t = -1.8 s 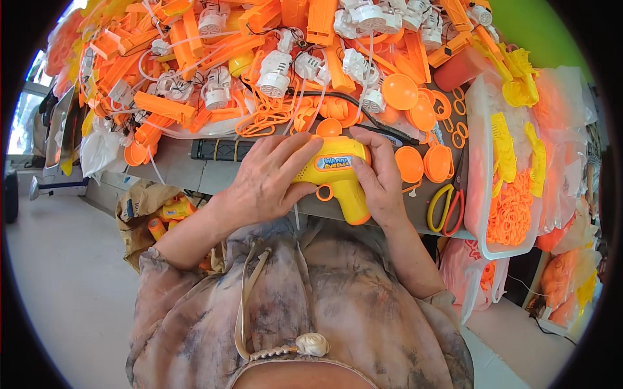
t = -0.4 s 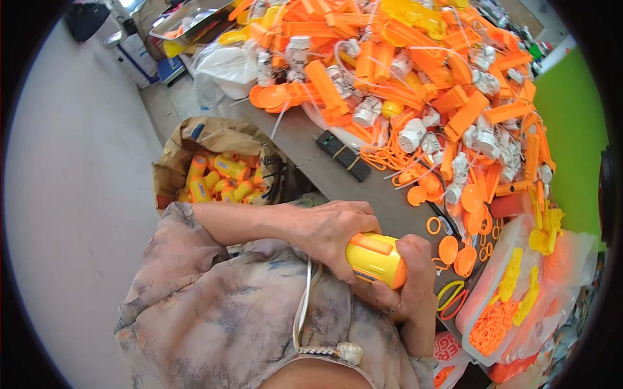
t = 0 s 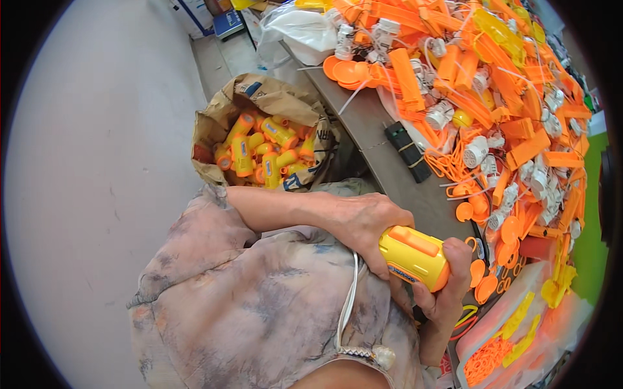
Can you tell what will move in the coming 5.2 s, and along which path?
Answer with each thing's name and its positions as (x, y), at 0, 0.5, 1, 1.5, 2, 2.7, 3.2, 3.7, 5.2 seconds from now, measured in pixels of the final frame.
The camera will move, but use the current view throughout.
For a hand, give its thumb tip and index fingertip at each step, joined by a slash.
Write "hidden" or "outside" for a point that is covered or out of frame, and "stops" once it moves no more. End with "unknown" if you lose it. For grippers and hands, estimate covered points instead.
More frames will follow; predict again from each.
assembled yellow bubble gun: (413, 258) (254, 123) (250, 119) (245, 123) (242, 126) (242, 126) (242, 126) (242, 126) hidden
assembled yellow bubble gun: (278, 133) (278, 133) (278, 133) (278, 133) (278, 133) (278, 133) (274, 130) (264, 130) hidden
left hand: (378, 276)/(401, 237) (250, 130)/(259, 130) (248, 113)/(252, 116) (263, 135)/(257, 123) (239, 194)/(239, 186) (263, 189)/(258, 189) (286, 157)/(286, 147) (270, 146)/(272, 128) (380, 202)/(387, 200)
right hand: (408, 283)/(447, 243) (426, 251)/(456, 209) (399, 244)/(412, 217) (378, 235)/(386, 206) (375, 230)/(380, 203) (376, 228)/(378, 207) (376, 231)/(381, 210) unknown

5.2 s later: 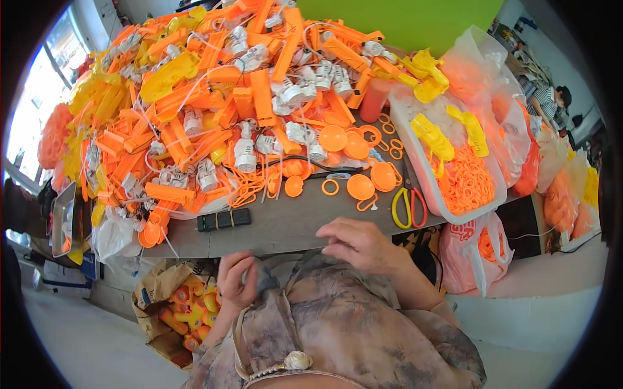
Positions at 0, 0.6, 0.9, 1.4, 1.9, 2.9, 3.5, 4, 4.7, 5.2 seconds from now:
yellow toy gun half shell: (424, 66) (424, 66) (424, 66) (421, 67) (425, 39) (309, 215) (305, 211) (315, 209) (314, 202) (314, 202)
white motor unit with wires and tube: hidden hidden hidden hidden hidden hidden hidden hidden (207, 83) (266, 64)
orange battery compartment: hidden hidden hidden hidden hidden (179, 102) (179, 102) (181, 100) (174, 56) (216, 30)
left hand: (250, 263)/(248, 258) (280, 234)/(280, 229) (274, 233)/(274, 227) (273, 240)/(273, 233) (277, 236)/(275, 227) (292, 208)/(290, 195) (219, 176)/(214, 166) (177, 109)/(176, 77) (182, 67)/(175, 46) (220, 47)/(211, 18)
right hand: (327, 254)/(321, 237) (408, 209)/(407, 191) (434, 123)/(433, 116) (433, 84)/(436, 78) (433, 67)/(438, 58) (330, 228)/(322, 211) (329, 219)/(326, 207) (338, 221)/(339, 213) (337, 176)/(335, 166) (253, 80)/(268, 52)

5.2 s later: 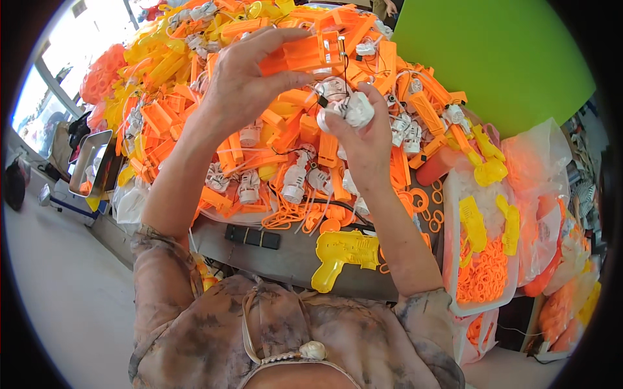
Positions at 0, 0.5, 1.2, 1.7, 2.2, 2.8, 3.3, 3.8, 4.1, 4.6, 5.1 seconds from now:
white motor unit with wires and tube: (347, 107) (404, 116) (382, 107) (375, 94) (402, 87) (435, 69) (420, 175) (361, 227) stops
orange battery compartment: (304, 53) (282, 131) (325, 188) (348, 186) (372, 170) (426, 134) (389, 199) (399, 216) (401, 219) (404, 228) (404, 228)
left hand: (304, 76)/(301, 35) (288, 156)/(288, 110) (391, 145)/(394, 91) (373, 115)/(371, 114) (389, 103)/(391, 104) (436, 76)/(434, 81) (415, 189)/(415, 174) (357, 246)/(358, 230) (354, 245)/(349, 234) stops
right hand: (328, 121)/(352, 91) (393, 122)/(386, 99) (397, 138)/(394, 108) (399, 95)/(406, 68) (425, 131)/(388, 140) (444, 96)/(438, 98) (404, 205)/(404, 202) (357, 256)/(358, 258) (360, 253)/(362, 254) stops

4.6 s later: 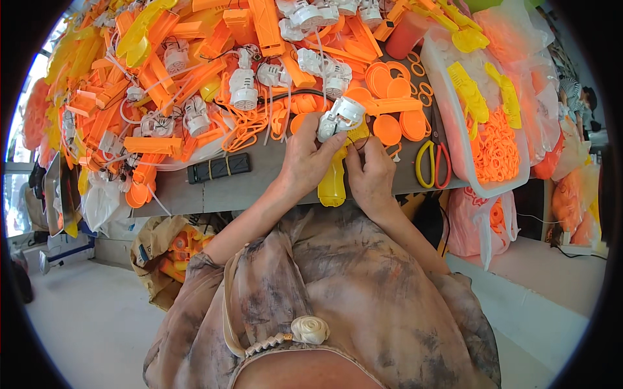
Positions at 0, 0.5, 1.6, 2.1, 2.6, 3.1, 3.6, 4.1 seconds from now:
white motor unit with wires and tube: (342, 119) (342, 119) (360, 126) (353, 132) (359, 155) (364, 171) (367, 163) (366, 152)
orange battery compartment: (394, 105) (394, 105) (394, 105) (394, 105) (391, 110) (364, 85) (291, 108) (291, 108)
left hand: (342, 137)/(329, 128) (342, 137)/(329, 125) (354, 142)/(347, 122) (344, 148)/(339, 123) (338, 166)/(355, 141) (335, 175)/(357, 159) (342, 176)/(358, 150) (336, 166)/(343, 131)
right hand: (351, 147)/(358, 149) (348, 146)/(356, 143) (356, 171)/(352, 149) (374, 185)/(375, 164) (404, 134)/(405, 112) (374, 90)/(364, 74) (370, 133)/(365, 97) (365, 167)/(367, 143)

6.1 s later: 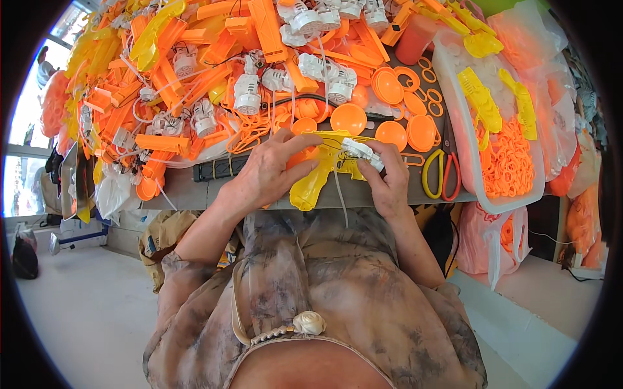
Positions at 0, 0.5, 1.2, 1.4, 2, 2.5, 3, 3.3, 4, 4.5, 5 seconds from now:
yellow toy gun half shell: (323, 160) (323, 160) (323, 160) (323, 160) (323, 160) (343, 146) (342, 147) (340, 149) (341, 157) stops
white motor unit with wires and tube: (362, 154) (358, 155) (356, 158) (356, 157) (354, 159) (357, 158) (356, 158) (360, 152) (352, 139) stops
orange battery compartment: (300, 158) (300, 156) (303, 154) (304, 152) (319, 150) (324, 156) (323, 158) (321, 162) (314, 157) (298, 180) (298, 180)
left hand: (310, 173)/(316, 142) (315, 154)/(314, 135) (317, 154)/(311, 134) (317, 153)/(313, 136) (328, 159)/(322, 138) (317, 153)/(323, 133) (319, 155)/(324, 135) (315, 157)/(322, 137) (316, 147)/(317, 125) (328, 151)/(325, 141) (332, 158)/(330, 151)
right hand: (361, 164)/(367, 147) (359, 165)/(365, 147) (356, 167)/(362, 147) (356, 167)/(362, 147) (354, 170)/(361, 149) (357, 169)/(364, 149) (357, 169)/(363, 150) (361, 159)/(360, 149) (354, 134)/(350, 125) (344, 143)/(341, 127) (346, 141)/(345, 125)

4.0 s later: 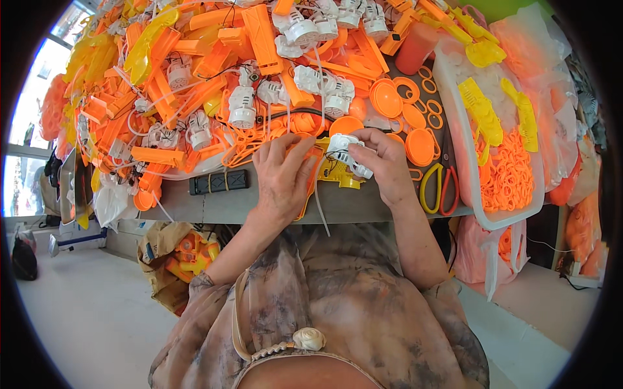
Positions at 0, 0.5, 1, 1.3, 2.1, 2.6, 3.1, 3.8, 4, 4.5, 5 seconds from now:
white motor unit with wires and tube: (349, 154) (346, 158) (347, 157) (346, 157) (347, 159) (342, 156) (343, 154) (348, 171) (349, 180) (348, 183) (343, 190)
orange battery compartment: (309, 177) (291, 202) stops
left hand: (312, 161)/(313, 140) (324, 166)/(321, 156) (328, 173)/(325, 166) (333, 178)/(334, 171) (323, 171)/(335, 144) (327, 177)/(324, 166) (324, 177)/(330, 170) (322, 176)/(340, 161) (324, 184)/(347, 165) (324, 193)/(343, 164) (318, 195)/(339, 167)
right hand: (351, 149)/(346, 139) (341, 158)/(337, 142) (342, 156)/(342, 138) (343, 157)/(344, 137) (339, 161)/(342, 137) (338, 159)/(341, 136) (337, 157)/(341, 136) (333, 171)/(343, 142) (331, 181)/(341, 142) (329, 185)/(337, 145) (361, 191)/(377, 150)

